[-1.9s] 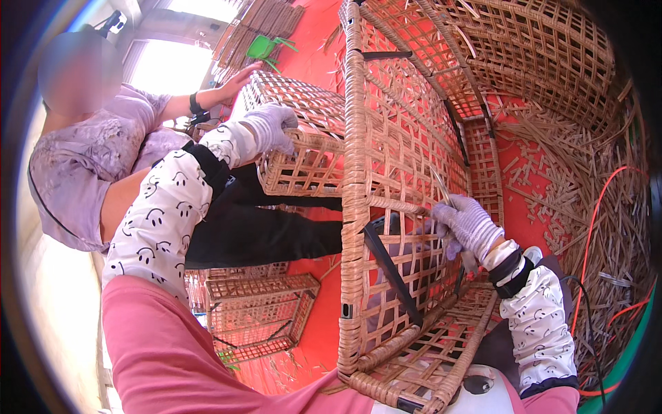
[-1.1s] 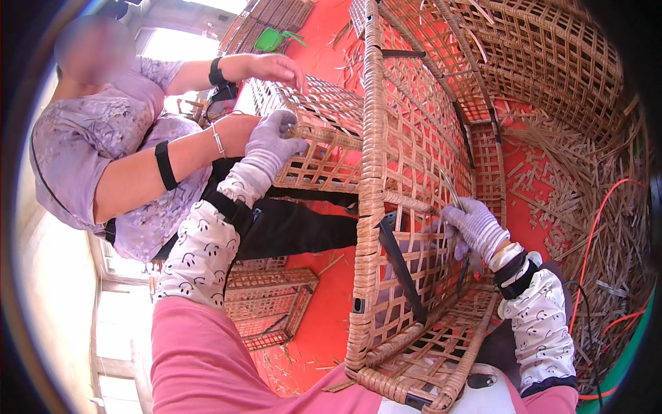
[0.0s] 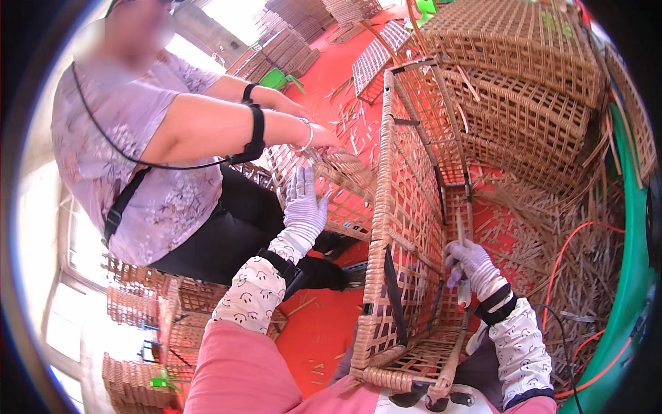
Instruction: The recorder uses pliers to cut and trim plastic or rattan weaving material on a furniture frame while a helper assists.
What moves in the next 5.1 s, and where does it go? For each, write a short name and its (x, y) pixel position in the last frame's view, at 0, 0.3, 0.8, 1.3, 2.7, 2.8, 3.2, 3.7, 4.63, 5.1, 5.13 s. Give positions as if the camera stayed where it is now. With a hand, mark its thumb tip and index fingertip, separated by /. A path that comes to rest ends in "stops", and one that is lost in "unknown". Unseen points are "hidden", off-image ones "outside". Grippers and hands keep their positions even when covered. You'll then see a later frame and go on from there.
woven rattan furniture frame: (419, 228) (436, 224) (436, 224) (441, 237) (451, 230) (450, 228) (445, 223) (449, 220) (446, 229) stops
woven rattan furniture frame: (331, 188) (300, 225) stops
metal blade tool with red cord: (462, 264) (513, 288) (484, 409) (423, 413) outside outside outside outside (395, 413) (392, 408) (390, 409)
left hand: (322, 198)/(306, 168) (342, 245)/(334, 215) (352, 375)/(348, 334) (370, 397)/(364, 394) (371, 374)/(373, 367) (373, 373)/(371, 369) (355, 366)/(358, 364) (365, 358)/(369, 357) (367, 395)/(376, 393) (366, 388)/(376, 391) (366, 389)/(376, 391)
right hand: (452, 247)/(449, 249) (511, 264)/(505, 254) (496, 393)/(493, 382) outside outside outside outside outside outside stops

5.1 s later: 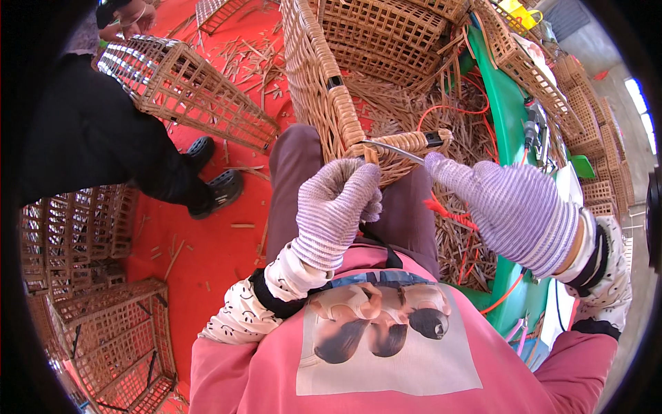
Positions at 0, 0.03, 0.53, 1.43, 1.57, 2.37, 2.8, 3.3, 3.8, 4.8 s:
woven rattan furniture frame: (326, 88) (324, 88) (296, 92) (290, 56) (306, 51) (313, 67) (307, 67) (305, 62) (307, 65) (313, 63)
metal blade tool with red cord: (416, 158) (416, 160) (393, 194) (385, 182) (391, 193) (420, 164) (394, 175) (396, 144) (400, 161) (429, 164)
left hand: (368, 167)/(371, 178) (368, 168)/(372, 179) (359, 164)/(361, 184) (351, 163)/(343, 168) (376, 196)/(360, 171) (382, 187)/(372, 160) (376, 184)/(366, 158) (372, 163)/(351, 146) (378, 156)/(345, 127) (372, 175)/(359, 146)
right hand: (477, 192)/(440, 160) (475, 190)/(439, 160) (418, 222)/(397, 190) (403, 226)/(385, 178) (407, 235)/(390, 199) (474, 201)/(434, 168) (419, 225)/(406, 177) (436, 185)/(406, 166) (432, 190)/(406, 160) (449, 167)/(420, 148)

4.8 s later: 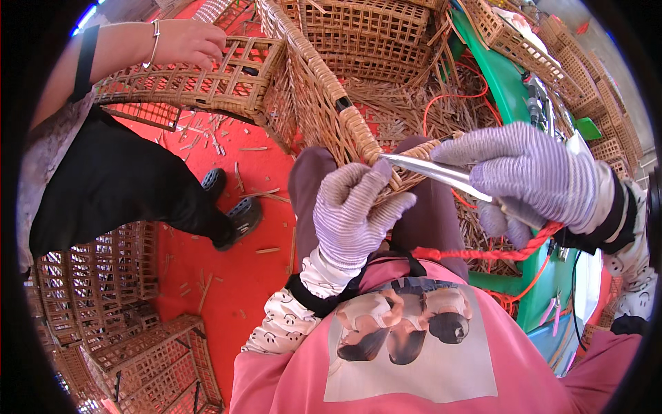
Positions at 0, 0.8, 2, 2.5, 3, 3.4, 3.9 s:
woven rattan furniture frame: (316, 88) (313, 90) (316, 89) (313, 87) (308, 89) (308, 86) (293, 69)
metal blade tool with red cord: (455, 179) (445, 177) (436, 191) (423, 188) (451, 174) (434, 148) (425, 144)
left hand: (397, 192)/(380, 167) (387, 190)/(382, 173) (392, 188)/(376, 171) (386, 170)/(359, 147) (390, 172)/(343, 135) (391, 179)/(350, 132) (395, 186)/(362, 147)
right hand: (477, 183)/(442, 161) (487, 203)/(454, 171) (466, 217)/(440, 184) (441, 213)/(425, 176) (470, 213)/(447, 162) (470, 178)/(436, 142) (461, 145)/(417, 139)

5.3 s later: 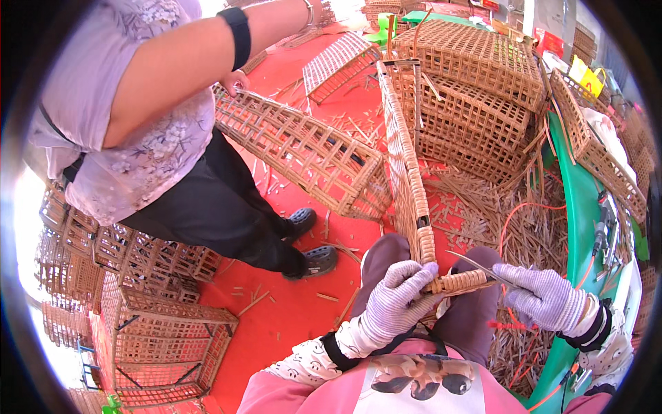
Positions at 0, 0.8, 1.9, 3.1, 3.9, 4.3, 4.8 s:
woven rattan furniture frame: (405, 176) (409, 200) (406, 205) (407, 205) (404, 202) (409, 200) (416, 201)
metal blade tool with red cord: (494, 276) (482, 278) (496, 275) (470, 308) (468, 282) (464, 293) (471, 270)
left hand: (433, 300)/(433, 268) (438, 305)/(434, 278) (445, 308)/(442, 290) (442, 313)/(437, 298) (441, 299)/(435, 276) (451, 300)/(447, 277) (480, 296)/(481, 278)
right hand: (516, 299)/(500, 273) (513, 296)/(501, 276) (531, 282)/(512, 267) (491, 347)/(477, 315) (511, 309)/(483, 278) (469, 318)/(460, 285) (503, 290)/(484, 267)

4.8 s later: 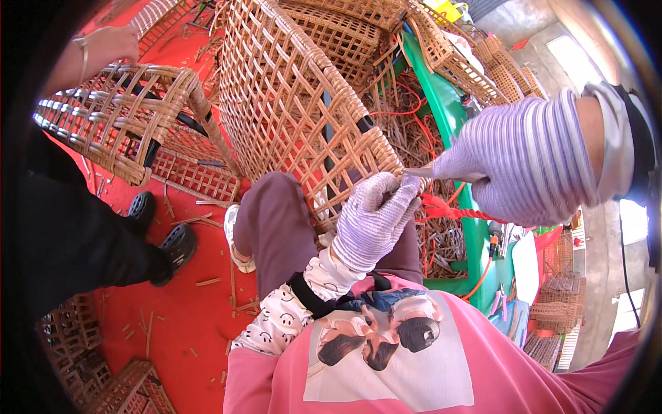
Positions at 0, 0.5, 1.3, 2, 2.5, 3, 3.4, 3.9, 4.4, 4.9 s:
woven rattan furniture frame: (295, 114) (305, 113) (312, 103) (301, 87) (319, 94) (332, 93) (321, 94) (325, 102) (310, 100) (286, 91)
metal blade tool with red cord: (426, 173) (436, 167) (435, 163) (429, 189) (441, 194) (433, 203) (430, 182) (431, 183) (446, 183) (447, 139)
left hand: (411, 203)/(415, 182) (414, 198)/(422, 181) (416, 195)/(410, 167) (404, 198)/(393, 171) (391, 193)/(364, 167) (389, 194)/(390, 161) (390, 199)/(364, 167) (403, 199)/(378, 166) (416, 196)/(393, 165) (375, 173)/(348, 135)
right hand: (486, 183)/(437, 166) (489, 184)/(445, 165) (511, 199)/(467, 184) (464, 217)/(434, 188) (467, 226)/(450, 194) (457, 232)/(440, 204) (467, 206)/(447, 184) (472, 205)/(450, 186) (485, 197)/(458, 183) (476, 164)/(457, 142)

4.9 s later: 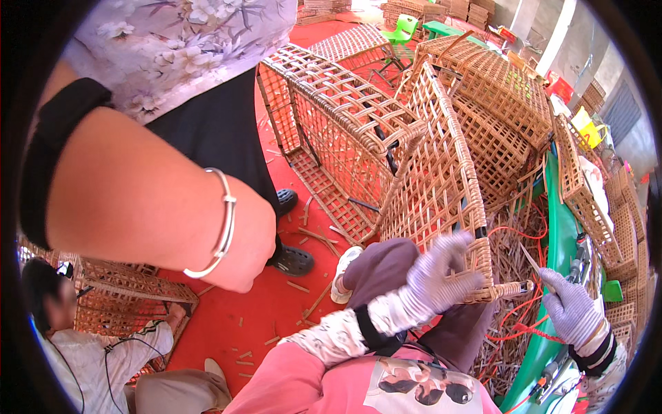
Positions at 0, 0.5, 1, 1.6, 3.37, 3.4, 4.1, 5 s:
woven rattan furniture frame: (440, 186) (444, 205) (470, 205) (464, 204) (460, 213) (461, 213) (460, 210) (458, 206)
metal blade tool with red cord: (538, 269) (537, 301) (514, 301) (510, 295) (501, 314) (502, 312) (509, 316) (497, 313)
left hand: (473, 273)/(467, 237) (379, 230)/(378, 212) (477, 320)/(473, 279) (486, 305)/(478, 276) (483, 306)/(468, 264) (484, 305)/(468, 263) (478, 304)/(477, 275) (483, 305)/(479, 275)
right hand: (551, 298)/(545, 274) (543, 333)/(544, 305) (530, 332)/(524, 304) (533, 322)/(520, 301) (518, 345)/(514, 317) (519, 342)/(514, 316) (516, 346)/(513, 312) (506, 345)/(504, 316)

